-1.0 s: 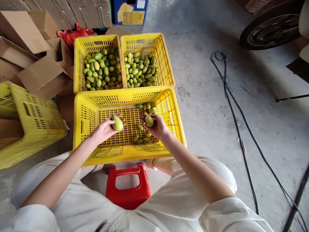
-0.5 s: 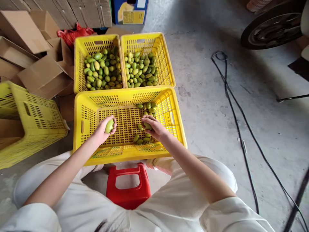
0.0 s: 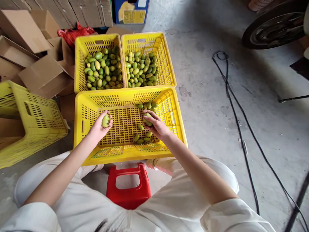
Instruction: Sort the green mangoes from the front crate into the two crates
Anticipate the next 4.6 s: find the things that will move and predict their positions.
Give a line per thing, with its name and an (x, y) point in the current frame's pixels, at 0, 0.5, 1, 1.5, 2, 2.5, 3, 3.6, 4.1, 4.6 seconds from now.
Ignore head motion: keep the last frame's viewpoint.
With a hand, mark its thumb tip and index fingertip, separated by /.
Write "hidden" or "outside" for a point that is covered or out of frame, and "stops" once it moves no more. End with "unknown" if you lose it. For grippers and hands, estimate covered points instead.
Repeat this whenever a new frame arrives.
yellow-green mango: (106, 121) (110, 122) (110, 128) (118, 123) (114, 124) (111, 127) (117, 121) (117, 122) (110, 128) (113, 123)
left hand: (108, 112)/(108, 114) (113, 113)/(114, 116) (118, 119)/(114, 120) (117, 120)/(121, 116) (113, 117)/(117, 116) (117, 119)/(115, 120) (116, 118)/(118, 114) (118, 121)/(120, 116) (116, 116)/(116, 123) (117, 120)/(117, 118)
right hand: (144, 117)/(144, 112) (142, 118)/(142, 114) (145, 113)/(148, 118) (146, 115)/(145, 111) (148, 111)/(145, 113) (146, 116)/(147, 117) (147, 117)/(144, 111) (145, 117)/(142, 115) (142, 121)/(143, 120) (146, 119)/(144, 113)

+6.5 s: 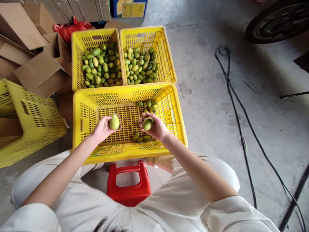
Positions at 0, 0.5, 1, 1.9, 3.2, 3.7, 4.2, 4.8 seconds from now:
yellow-green mango: (114, 122) (109, 124) (108, 124) (114, 121) (110, 118) (115, 139) (114, 138) (110, 125)
green mango: (148, 124) (145, 122) (143, 119) (144, 123) (145, 119) (144, 93) (143, 67) hidden
left hand: (113, 117)/(118, 116) (113, 112)/(114, 121) (115, 118)/(111, 116) (115, 118)/(118, 114) (113, 115)/(114, 112) (122, 131)/(120, 133) (119, 131)/(117, 132) (112, 118)/(112, 119)
right hand: (146, 114)/(144, 115) (141, 120)/(141, 118) (145, 114)/(142, 111) (140, 122)/(144, 116) (146, 117)/(147, 113) unknown

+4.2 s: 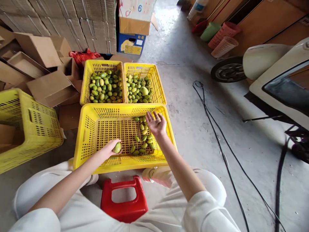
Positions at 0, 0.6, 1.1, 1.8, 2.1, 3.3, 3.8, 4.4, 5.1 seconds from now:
yellow-green mango: (117, 148) (114, 135) hidden hidden hidden hidden hidden hidden hidden
small yellow-green mango: hidden hidden hidden hidden hidden hidden (112, 136) (119, 141) (116, 134)
left hand: (122, 141)/(120, 142) (116, 129)/(116, 130) (115, 98)/(117, 94) (150, 129)/(151, 123) (142, 142)/(141, 137) (126, 148)/(127, 144) (114, 137)/(112, 133) (123, 142)/(121, 140) (123, 131)/(121, 131)
right hand: (155, 115)/(151, 113) (141, 152)/(141, 148) (142, 153)/(141, 154) (142, 157)/(141, 159) (142, 157)/(142, 159) (139, 151)/(138, 151) (139, 150)/(134, 143) (137, 147)/(136, 140) (142, 131)/(137, 128)

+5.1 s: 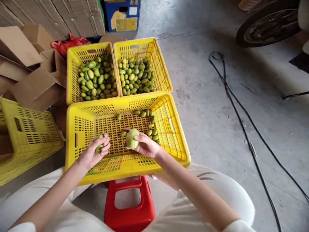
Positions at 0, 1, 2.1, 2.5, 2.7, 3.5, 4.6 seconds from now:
small yellow-green mango: (99, 144) (104, 145) (103, 146) (110, 140) (102, 146) (104, 143) (105, 143)
large green mango: (132, 139) (145, 139) (140, 141) (136, 137) (140, 140) (142, 139) (140, 145)
right hand: (134, 137)/(128, 131) (144, 127)/(140, 130) (137, 138)/(134, 132) (142, 133)/(135, 127) (141, 134)/(135, 128) (141, 127)/(136, 133) (134, 140)/(133, 137)

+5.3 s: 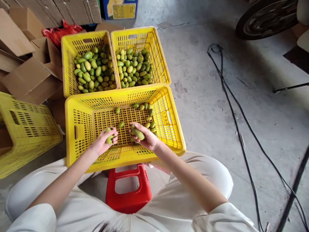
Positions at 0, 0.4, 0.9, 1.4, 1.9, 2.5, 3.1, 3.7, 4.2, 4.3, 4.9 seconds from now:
small yellow-green mango: (109, 137) (115, 133) (114, 132) (108, 136) (109, 135) (112, 131) (112, 128) (112, 130) (106, 130) (112, 129) (111, 128)
large green mango: (138, 133) (139, 127) (139, 128) (138, 136) (136, 127) (137, 126) (137, 126) (142, 126) (141, 131) (140, 133) (141, 127)
left hand: (117, 131)/(114, 131) (115, 129)/(117, 128) (113, 127)/(116, 126) (113, 128)/(113, 128) (114, 129)/(113, 128) (113, 127)/(115, 125) (108, 123)/(113, 122) (111, 123)/(114, 124) (110, 125)/(110, 124) (111, 124)/(113, 124) (111, 124)/(113, 122)
right hand: (135, 125)/(132, 125) (139, 122)/(139, 119) (140, 121)/(135, 121) (133, 125)/(131, 128) (136, 125)/(133, 121) (139, 120)/(137, 119) (140, 121)/(136, 119) (141, 117)/(138, 119) (137, 123)/(137, 122) (135, 122)/(136, 123) (139, 120)/(137, 119)

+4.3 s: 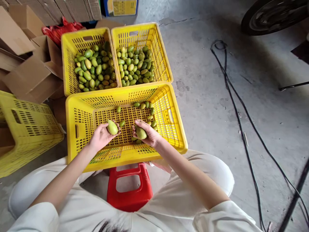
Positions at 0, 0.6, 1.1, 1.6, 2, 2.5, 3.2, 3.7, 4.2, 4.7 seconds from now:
small yellow-green mango: (113, 128) (111, 127) (110, 127) (108, 130) (105, 129) (112, 128) (111, 132) (111, 135) (110, 131) (113, 131)
large green mango: (141, 132) (142, 126) (141, 120) (143, 128) (138, 123) (138, 125) (140, 126) (139, 131) (138, 125) (132, 129)
left hand: (111, 123)/(113, 122) (112, 122)/(114, 121) (110, 120)/(113, 121) (111, 122)/(113, 124) (112, 125)/(110, 124) (111, 124)/(114, 121) (113, 127)/(114, 124) (116, 127)/(117, 129) (114, 124)/(113, 123) (115, 125)/(117, 124)
right hand: (136, 121)/(137, 122) (140, 119)/(138, 117) (146, 116)/(141, 113) (140, 120)/(139, 119) (140, 119)/(137, 116) (139, 121)/(136, 117) (141, 117)/(137, 119) (135, 122)/(135, 124) (139, 120)/(138, 117) (133, 123)/(131, 122)

